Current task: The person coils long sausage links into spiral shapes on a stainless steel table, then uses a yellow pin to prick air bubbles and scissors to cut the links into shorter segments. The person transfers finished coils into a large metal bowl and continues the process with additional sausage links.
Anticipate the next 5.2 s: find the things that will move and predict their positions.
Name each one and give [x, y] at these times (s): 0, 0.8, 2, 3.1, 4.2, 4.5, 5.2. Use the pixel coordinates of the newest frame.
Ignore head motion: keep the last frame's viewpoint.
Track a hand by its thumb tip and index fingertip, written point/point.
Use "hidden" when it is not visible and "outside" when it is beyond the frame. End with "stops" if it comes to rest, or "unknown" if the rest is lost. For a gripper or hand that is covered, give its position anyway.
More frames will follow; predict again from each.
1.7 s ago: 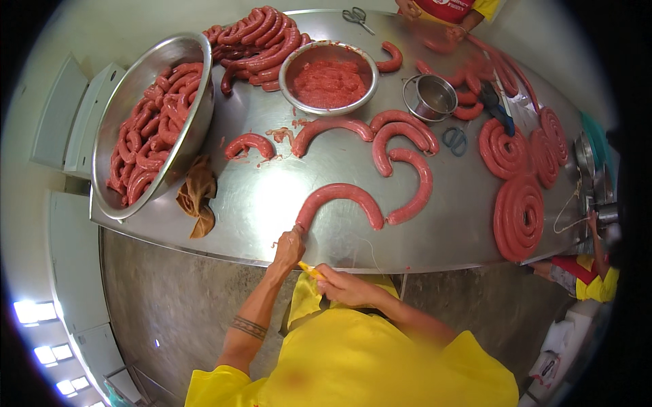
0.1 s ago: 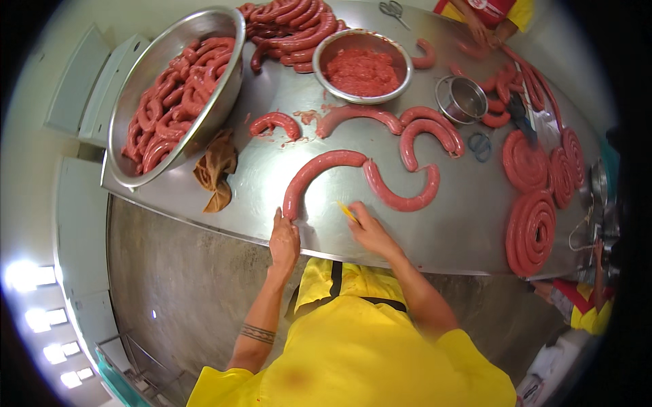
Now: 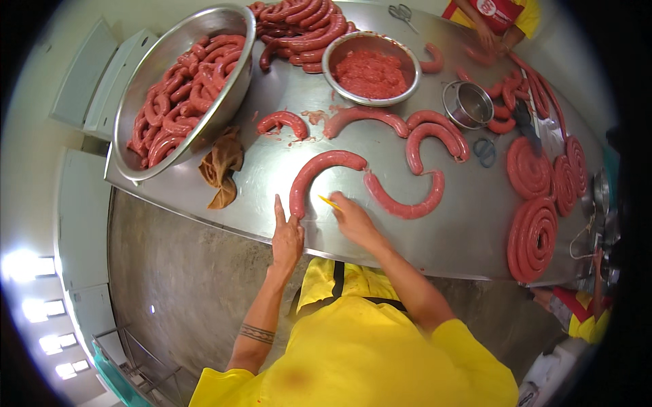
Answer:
yellow twine needle: [332, 205] [405, 132] [350, 124] [329, 162] [307, 206] [365, 160] [362, 211]
single curved sausage link: [320, 163] [333, 166] [314, 180] [311, 175] [327, 167] [322, 176] [303, 180]
left hand: [296, 223]/[297, 219] [306, 216]/[303, 222] [283, 214]/[281, 222] [277, 214]/[277, 217] [296, 214]/[301, 211] [291, 214]/[292, 217] [268, 216]/[272, 216]
right hand: [335, 211]/[330, 198] [408, 112]/[402, 124] [354, 102]/[348, 111] [336, 138]/[331, 150] [297, 212]/[297, 206] [368, 130]/[359, 142] [355, 207]/[351, 203]

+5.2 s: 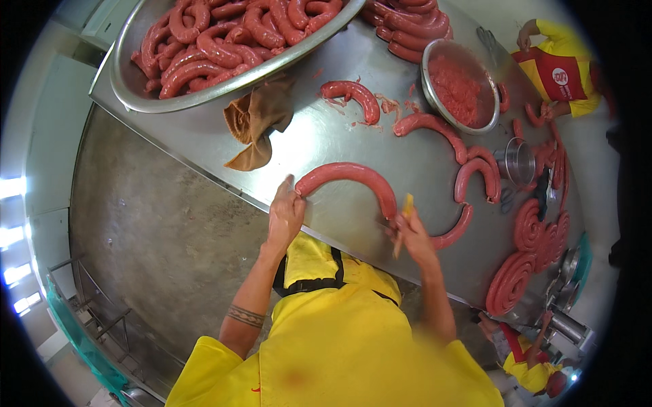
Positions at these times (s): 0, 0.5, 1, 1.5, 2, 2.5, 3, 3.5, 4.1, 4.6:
yellow twine needle: [403, 224] [330, 177] [440, 246] [298, 173] [459, 166] [514, 267] [480, 248] stops
blue-handled scissors: [506, 198] [506, 198] [506, 198] [506, 198] [506, 198] [506, 198] [506, 198] [495, 210] [484, 246] [458, 222]
single curved sausage link: [352, 171] [333, 165] [345, 167] [318, 171] [373, 176] [351, 187] [369, 185] stops
bunch of tied sausage links: [465, 174] [465, 174] [465, 174] [465, 174] [465, 174] [465, 174] [465, 174] [466, 175] [421, 170] [402, 172]
left hand: [299, 199]/[303, 199] [301, 200]/[305, 209] [290, 187]/[296, 194] [280, 191]/[286, 190] [322, 214]/[318, 216] [279, 197]/[277, 200] [282, 148]/[284, 148] [468, 180]/[484, 167] [424, 177]/[442, 158] [436, 180]/[432, 176]
right hand: [397, 217]/[392, 211] [331, 184]/[324, 175] [436, 243]/[433, 240] [299, 181]/[292, 171] [481, 151]/[471, 155] [526, 257]/[522, 258] [498, 208]/[497, 213] [485, 208]/[488, 216] [468, 254]/[463, 254] [458, 218]/[435, 233]

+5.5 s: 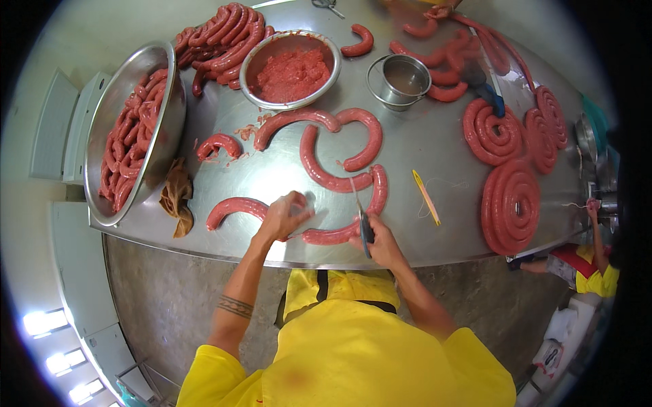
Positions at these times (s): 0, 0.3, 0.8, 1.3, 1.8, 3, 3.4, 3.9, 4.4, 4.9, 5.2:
yellow twine needle: [426, 197] [426, 197] [426, 197] [426, 197] [426, 197] hidden [426, 190] [437, 195] [436, 199] [415, 203] [447, 241]
blue-handled scissors: [364, 223] [325, 269] [307, 247] [442, 170] stops
brown cloth: [177, 196] [177, 196] [177, 196] [177, 196] [177, 196] [177, 196] [177, 196] [177, 196] [177, 196] [179, 191] [273, 212]
single curved sausage link: [243, 205] [244, 204] [238, 203] [239, 191] [344, 88] [364, 94] stops
bunch of tied sausage links: [326, 171] [326, 171] [326, 171] [326, 171] [326, 171] [331, 190] [219, 161] [101, 117] [127, 125] hidden hidden
left hand: [310, 215]/[300, 202] [288, 235]/[283, 223] [286, 233]/[278, 210] [247, 197]/[243, 189] [348, 95]/[345, 94] [323, 171]/[322, 162] [137, 144]/[149, 140] [59, 80]/[65, 83] [118, 132]/[119, 134] [196, 208]/[181, 196] [277, 221]/[274, 205]
right hand: [351, 242]/[357, 228] [324, 272]/[323, 283] [308, 252]/[308, 263] [437, 178]/[450, 175] [368, 159]/[379, 151] [389, 177]/[396, 162] [414, 205]/[422, 189] [426, 210]/[433, 194] [427, 214]/[434, 198] [419, 210]/[423, 204] [450, 234]/[453, 235]

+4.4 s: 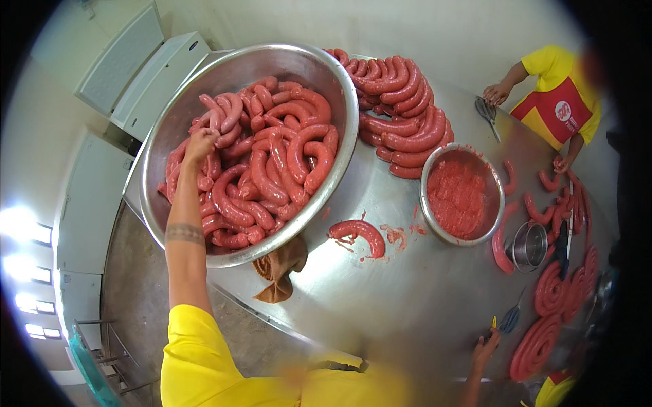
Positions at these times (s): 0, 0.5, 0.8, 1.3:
yellow twine needle: [493, 330] [478, 329] [483, 361] [484, 364]
brown cloth: [280, 266] [275, 245] [389, 321] [443, 332]
left hand: [219, 134]/[218, 136] [286, 269]/[271, 249] [383, 325]/[390, 313] [435, 363]/[446, 348]
right hand: [482, 339]/[493, 329] [479, 336]/[483, 331] [488, 356]/[488, 357] [493, 360]/[490, 361]

